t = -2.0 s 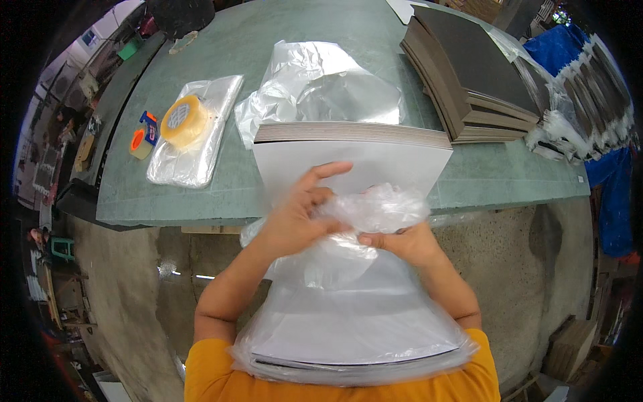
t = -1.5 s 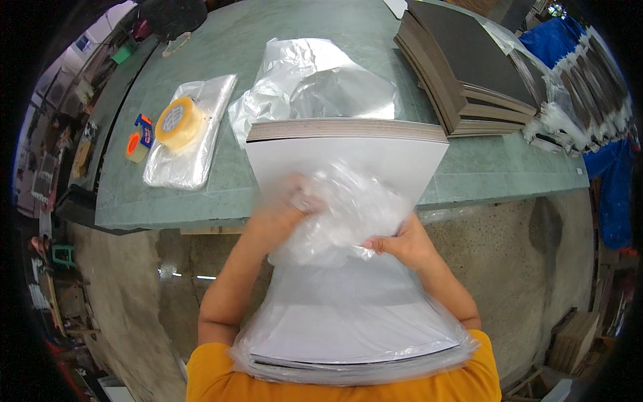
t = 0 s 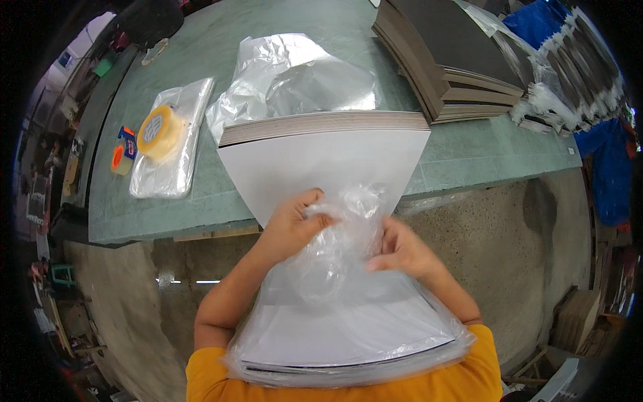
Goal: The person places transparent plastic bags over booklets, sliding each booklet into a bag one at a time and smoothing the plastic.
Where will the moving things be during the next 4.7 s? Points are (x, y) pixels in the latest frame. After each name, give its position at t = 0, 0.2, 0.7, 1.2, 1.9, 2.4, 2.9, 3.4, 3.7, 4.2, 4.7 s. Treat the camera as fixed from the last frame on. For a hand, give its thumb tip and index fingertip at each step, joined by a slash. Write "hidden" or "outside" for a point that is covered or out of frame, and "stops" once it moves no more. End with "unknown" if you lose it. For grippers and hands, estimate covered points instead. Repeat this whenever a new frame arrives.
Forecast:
white and black booklet board: (327, 178) (327, 178) (327, 178) (327, 178) (327, 178) (327, 178) (327, 178) (320, 188) (327, 208) (335, 259) (340, 309)
transparent plastic bag: (340, 236) (339, 234) (362, 239) (346, 222) (330, 253) (351, 277) (330, 251) (310, 171) (330, 192) (335, 256) (339, 309)
transparent plastic bag: hidden hidden hidden (222, 247) (206, 206) (214, 211) (218, 215) (233, 245) (226, 244) (232, 255) (237, 263)
left hand: (334, 214)/(334, 215) (324, 212)/(320, 208) (340, 233)/(343, 201) (333, 236)/(332, 216) (334, 269)/(336, 244) (279, 267)/(294, 251) (255, 252)/(256, 249) (202, 183)/(203, 134) (217, 208)/(221, 177) (273, 253)/(277, 253) (303, 322)/(317, 314)
right hand: (374, 264)/(363, 237) (379, 277)/(372, 259) (383, 214)/(381, 223) (351, 218)/(357, 223) (367, 248)/(369, 223) (403, 273)/(381, 278) (403, 285)/(401, 273) (436, 172)/(421, 126) (449, 192)/(444, 160) (383, 245)/(381, 241) (376, 316)/(347, 306)

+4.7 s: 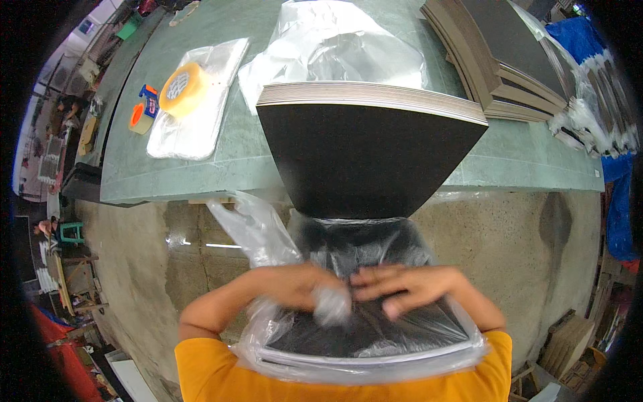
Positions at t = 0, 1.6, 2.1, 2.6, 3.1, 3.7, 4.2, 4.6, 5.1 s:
white and black booklet board: (362, 293) (372, 314) (372, 314) (372, 314) (372, 314) (372, 314) (372, 314) hidden hidden
white and black booklet board: (365, 161) (365, 161) (365, 161) (365, 161) (365, 161) (369, 182) (362, 199) (360, 276) (363, 297)
transparent plastic bag: (362, 293) (372, 315) (372, 315) (372, 315) (372, 315) (372, 315) (372, 315) hidden hidden
transparent plastic bag: hidden (358, 179) (311, 200) (357, 252) (361, 225) (374, 161) (362, 199) (357, 276) (364, 302)
transparent plastic bag: (259, 233) (262, 213) (254, 196) (244, 169) (240, 189) (271, 209) (257, 226) (244, 216) (372, 200)
left hand: (322, 303)/(337, 296) (384, 225)/(370, 220) (370, 242)/(367, 219) (346, 201)/(349, 213) (296, 247)/(290, 242) (247, 154)/(266, 119) (296, 227)/(297, 216) (283, 295)/(300, 291) (399, 201)/(399, 181)
right hand: (398, 306)/(369, 291) (405, 205)/(392, 210) (422, 251)/(420, 231) (369, 316)/(353, 301) (446, 233)/(443, 223) (502, 181)/(495, 141) (417, 212)/(415, 204) (488, 284)/(442, 293) (369, 225)/(367, 206)

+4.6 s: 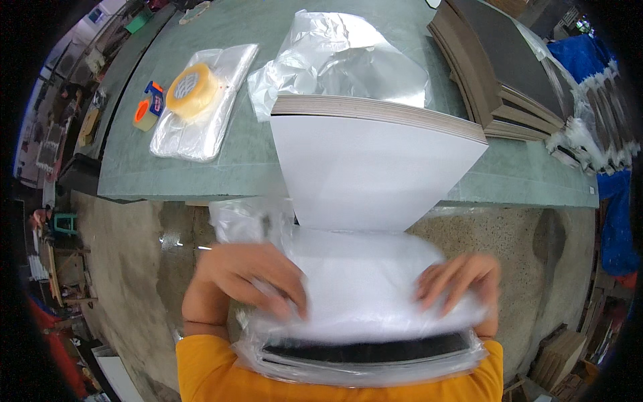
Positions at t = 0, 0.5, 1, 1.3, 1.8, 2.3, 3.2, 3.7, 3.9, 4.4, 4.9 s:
white and black booklet board: (362, 286) (364, 307) (364, 307) (364, 307) (364, 307) (364, 307) (364, 307) (364, 307) (364, 307) (364, 307) hidden
white and black booklet board: (370, 175) (370, 175) (370, 175) (370, 175) (370, 175) (370, 175) (370, 175) (370, 175) (370, 175) (369, 217) (356, 292)
transparent plastic bag: (362, 286) (367, 311) (367, 311) (367, 311) (367, 311) (367, 311) (367, 311) (367, 311) (367, 311) (367, 311) hidden
transparent plastic bag: (249, 223) (377, 216) (377, 222) (369, 208) (376, 212) (412, 232) (361, 263) (373, 240) (350, 181) (372, 215) (356, 292)
left hand: (286, 303)/(302, 299) (401, 216)/(401, 196) (338, 185)/(333, 171) (304, 171)/(300, 171) (319, 200)/(312, 201) (390, 258)/(391, 241) (300, 243)/(300, 235) (283, 261)/(278, 261) (240, 147)/(239, 139) (248, 203)/(260, 168) (283, 232)/(287, 230)
right hand: (483, 296)/(439, 304) (370, 237)/(367, 219) (417, 216)/(410, 195) (406, 217)/(404, 215) (432, 207)/(425, 222) (427, 239)/(424, 188) (426, 307)/(415, 297) (446, 218)/(449, 212) (472, 194)/(475, 167) (488, 222)/(486, 198) (425, 231)/(422, 228)

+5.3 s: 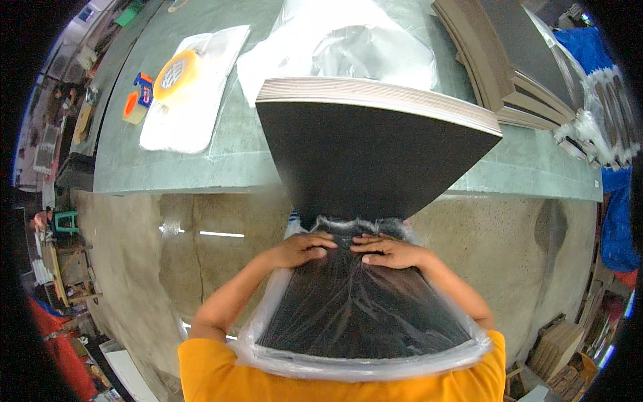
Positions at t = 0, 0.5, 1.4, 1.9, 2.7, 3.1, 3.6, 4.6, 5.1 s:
transparent plastic bag: hidden (345, 31) outside (351, 225) (369, 206) (338, 194) (405, 241) (399, 254) (390, 217)
left hand: (323, 258)/(332, 249) (327, 55)/(328, 41) outside (343, 223)/(347, 218) (304, 179)/(294, 173) (198, 136)/(200, 140) (391, 229)/(381, 200) (330, 296)/(334, 283) (309, 252)/(313, 236)
right hand: (366, 264)/(354, 250) (364, 246)/(355, 234) (365, 243)/(357, 232) (371, 247)/(365, 229) (409, 224)/(408, 228) (443, 214)/(432, 227) (440, 190)/(428, 176) (416, 262)/(419, 238) (482, 212)/(481, 189)

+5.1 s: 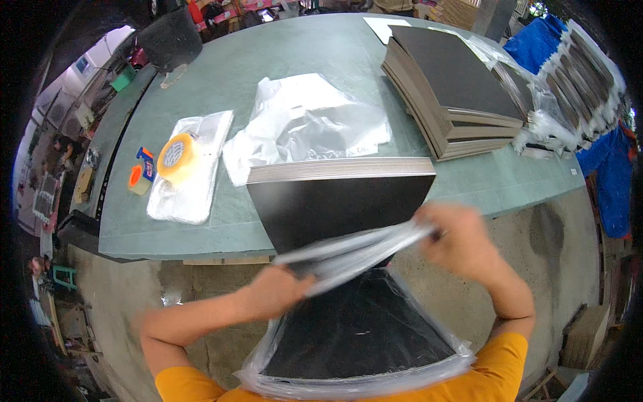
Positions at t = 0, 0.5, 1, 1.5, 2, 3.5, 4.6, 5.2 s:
white and black booklet board: (340, 216) (338, 223) (355, 270) (347, 318) stops
transparent plastic bag: (352, 256) (338, 214) (355, 275) (346, 318) (350, 322) stops
transparent plastic bag: hidden hidden hidden hidden (301, 122) (119, 136) (319, 235) (348, 254)
left hand: (299, 297)/(300, 283) (239, 223)/(261, 182) (268, 282)/(280, 268) (296, 329)/(315, 322) (233, 168)/(233, 168) (123, 154)/(108, 148) (287, 215)/(278, 191) (345, 246)/(346, 233)
right hand: (435, 240)/(429, 222) (452, 211)/(435, 175) (431, 266)/(420, 257) (416, 319)/(390, 317) (434, 166)/(430, 160) (436, 338)/(382, 328) (371, 244)/(371, 245) (391, 214)/(380, 221)

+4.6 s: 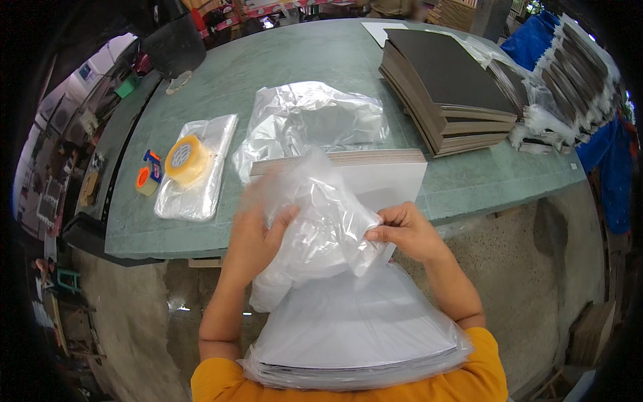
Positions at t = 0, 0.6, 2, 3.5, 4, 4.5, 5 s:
white and black booklet board: (347, 209) (347, 209) (347, 209) (333, 218) (357, 256) (342, 311) (351, 320)
transparent plastic bag: (316, 226) (346, 245) (360, 247) (327, 194) (357, 256) (341, 310) (349, 319)
transparent plastic bag: hidden hidden (249, 255) (210, 235) (225, 260) (251, 279) (324, 253)
left hand: (285, 206)/(277, 185) (343, 238)/(343, 226) (341, 241)/(338, 253) (236, 201)/(244, 165) (279, 271)/(284, 273) (323, 332)/(333, 327) (371, 234)/(370, 193)
right hand: (367, 233)/(367, 235) (385, 204)/(375, 212) (371, 243)/(374, 244) (441, 190)/(425, 149) (397, 260)/(394, 258) (419, 340)/(381, 337) (343, 265)/(340, 232)

